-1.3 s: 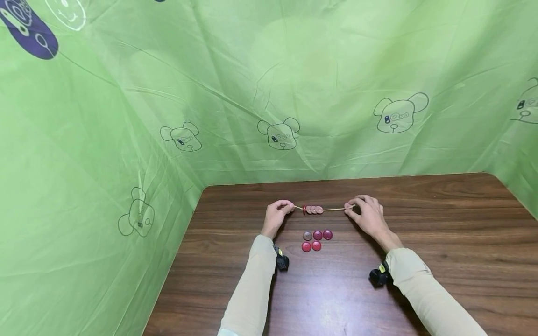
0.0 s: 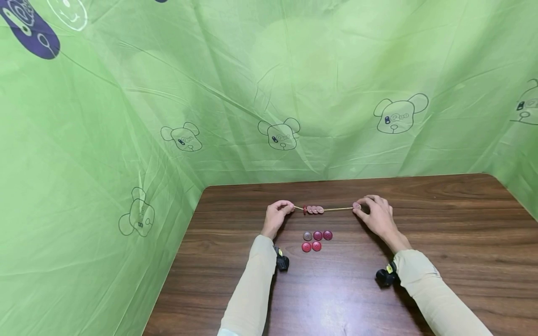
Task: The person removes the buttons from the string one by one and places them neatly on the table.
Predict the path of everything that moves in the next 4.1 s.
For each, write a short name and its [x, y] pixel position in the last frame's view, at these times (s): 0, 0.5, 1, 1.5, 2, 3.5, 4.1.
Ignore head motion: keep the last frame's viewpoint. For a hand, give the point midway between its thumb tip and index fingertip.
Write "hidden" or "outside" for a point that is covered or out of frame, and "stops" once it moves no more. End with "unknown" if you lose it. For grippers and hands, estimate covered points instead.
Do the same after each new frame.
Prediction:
pale pink button: [356, 207] [356, 206] [352, 208] [346, 210] [339, 214] [329, 237] [327, 243]
right hand: [357, 207] [357, 207] [351, 210] [345, 211] [338, 216] [327, 241] [325, 246]

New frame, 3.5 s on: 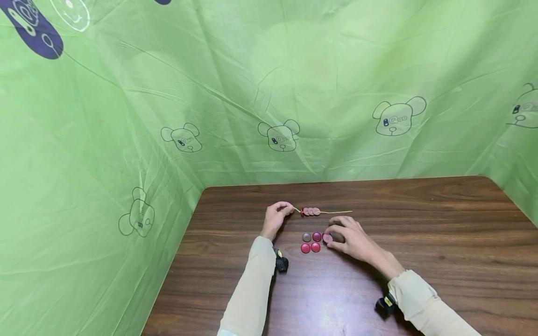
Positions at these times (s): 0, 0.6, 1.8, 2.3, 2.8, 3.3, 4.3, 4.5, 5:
right hand: [326, 242] [325, 247] [324, 249] [324, 244] [326, 232] [324, 223] [319, 214] stops

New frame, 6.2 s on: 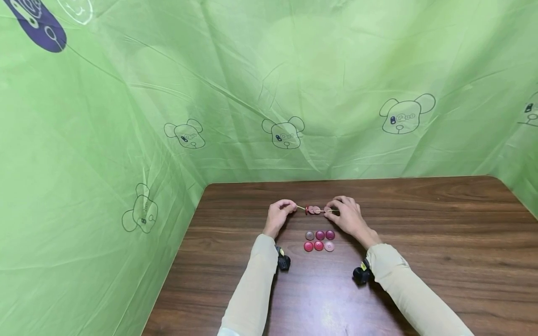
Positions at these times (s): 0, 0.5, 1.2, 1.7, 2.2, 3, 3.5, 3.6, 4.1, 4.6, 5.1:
pale pink button: [328, 211] [333, 212] [343, 212] [348, 211] [354, 210] [359, 210] [363, 209] [363, 209] [356, 209] [347, 212] [341, 219]
right hand: [326, 212] [332, 212] [341, 212] [347, 212] [353, 211] [359, 211] [362, 210] [362, 209] [355, 210] [345, 215] [339, 221]

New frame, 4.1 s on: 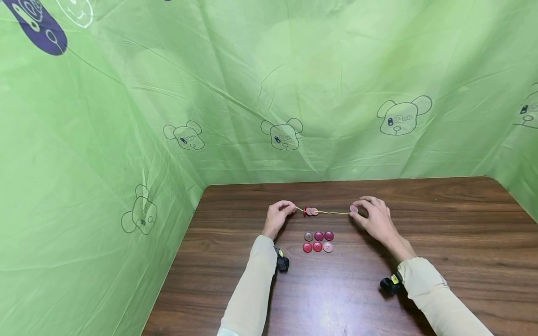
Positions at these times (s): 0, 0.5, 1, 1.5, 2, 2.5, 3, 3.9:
pale pink button: [354, 210] [345, 213] [340, 219] [338, 225] [338, 229] [338, 234] stops
right hand: [353, 211] [344, 216] [338, 222] [336, 226] [336, 230] [337, 236] [337, 235] [327, 219]

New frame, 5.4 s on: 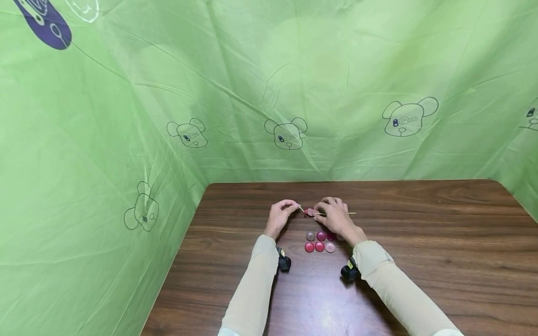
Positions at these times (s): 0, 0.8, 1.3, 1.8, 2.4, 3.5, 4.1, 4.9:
pale pink button: [316, 213] [322, 212] [329, 213] [335, 213] [342, 212] [355, 212] [360, 212] [364, 213]
right hand: [314, 214] [321, 214] [327, 213] [333, 213] [341, 213] [355, 213] [359, 213] [365, 212]

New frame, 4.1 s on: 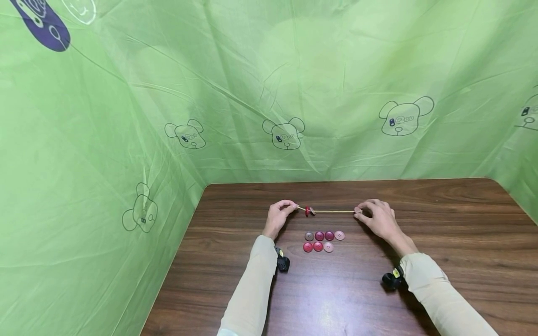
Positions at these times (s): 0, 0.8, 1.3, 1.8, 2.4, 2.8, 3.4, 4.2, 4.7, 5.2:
yellow string: [325, 212] [322, 213] [322, 213] [322, 213] [322, 213] [321, 213] [322, 213] [319, 213] [345, 214] [312, 212]
pale pink button: [358, 211] [362, 212] [352, 220] [345, 235] [340, 246] [339, 246] hidden hidden hidden [338, 247]
right hand: [357, 213] [362, 211] [352, 222] [345, 237] [339, 248] [339, 248] [333, 243] [317, 227] [308, 219] [305, 213]

